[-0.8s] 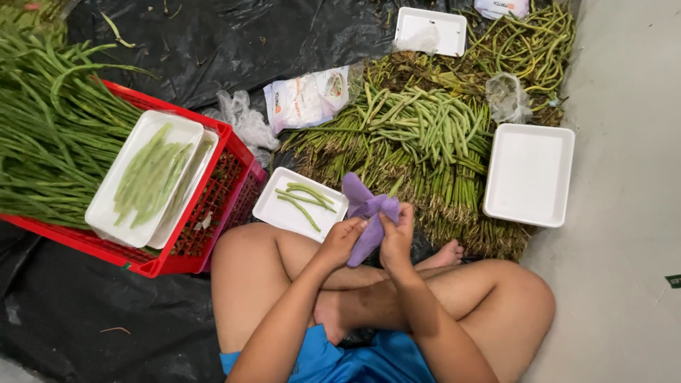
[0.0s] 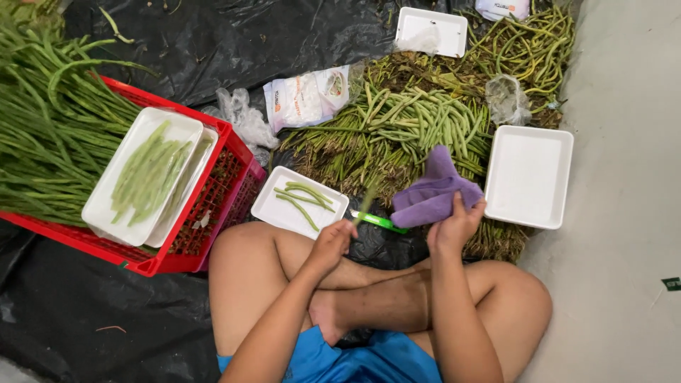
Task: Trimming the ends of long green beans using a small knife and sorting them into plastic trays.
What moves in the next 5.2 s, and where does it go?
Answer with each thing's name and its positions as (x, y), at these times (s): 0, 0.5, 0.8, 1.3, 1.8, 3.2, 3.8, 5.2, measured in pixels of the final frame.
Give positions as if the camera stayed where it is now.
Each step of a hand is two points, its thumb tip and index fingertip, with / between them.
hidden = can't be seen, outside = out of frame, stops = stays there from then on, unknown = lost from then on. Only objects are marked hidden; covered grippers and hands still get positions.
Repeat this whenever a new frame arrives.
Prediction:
purple cloth: (434, 195) (382, 203) (352, 225) (355, 229) (349, 235) (362, 319) (359, 321) (356, 315)
cut green bean: (362, 211) (342, 205) (356, 198) hidden hidden (285, 205) (298, 222) (309, 215)
left hand: (347, 224)/(355, 236) (336, 212)/(348, 222) (347, 223)/(358, 231) (337, 215)/(337, 217) (335, 208)/(340, 218) (280, 192)/(276, 202) (280, 202)/(275, 204) (290, 201)/(294, 204)
right hand: (456, 190)/(471, 190) (400, 196)/(413, 193) (352, 220)/(365, 214) (351, 230)/(357, 219) (348, 241)/(350, 226) (360, 323)/(347, 305) (336, 282)/(331, 271) (323, 230)/(322, 213)

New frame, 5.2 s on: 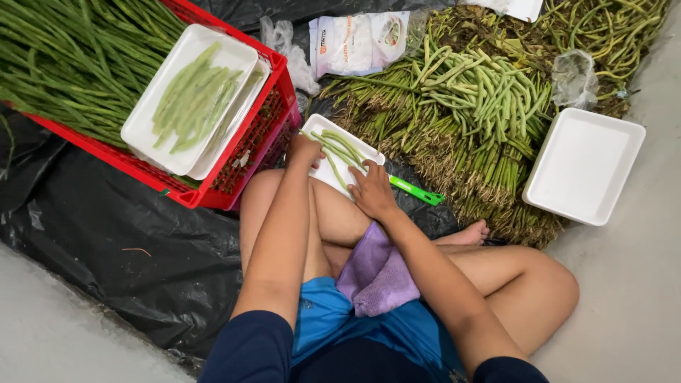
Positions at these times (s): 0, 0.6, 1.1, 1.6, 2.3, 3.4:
purple cloth: (377, 272) (377, 272) (377, 272) (377, 272) (380, 297) (386, 289)
left hand: (316, 150)/(320, 155) (316, 154)/(318, 160) (312, 144)/(292, 138) (316, 147)/(302, 140) (311, 149)/(309, 145) (337, 156)/(330, 156)
right hand: (349, 186)/(350, 168) (349, 188)/(359, 182) (356, 184)/(363, 177) (365, 215)/(372, 216) (368, 242)/(369, 238) (364, 199)/(371, 184)

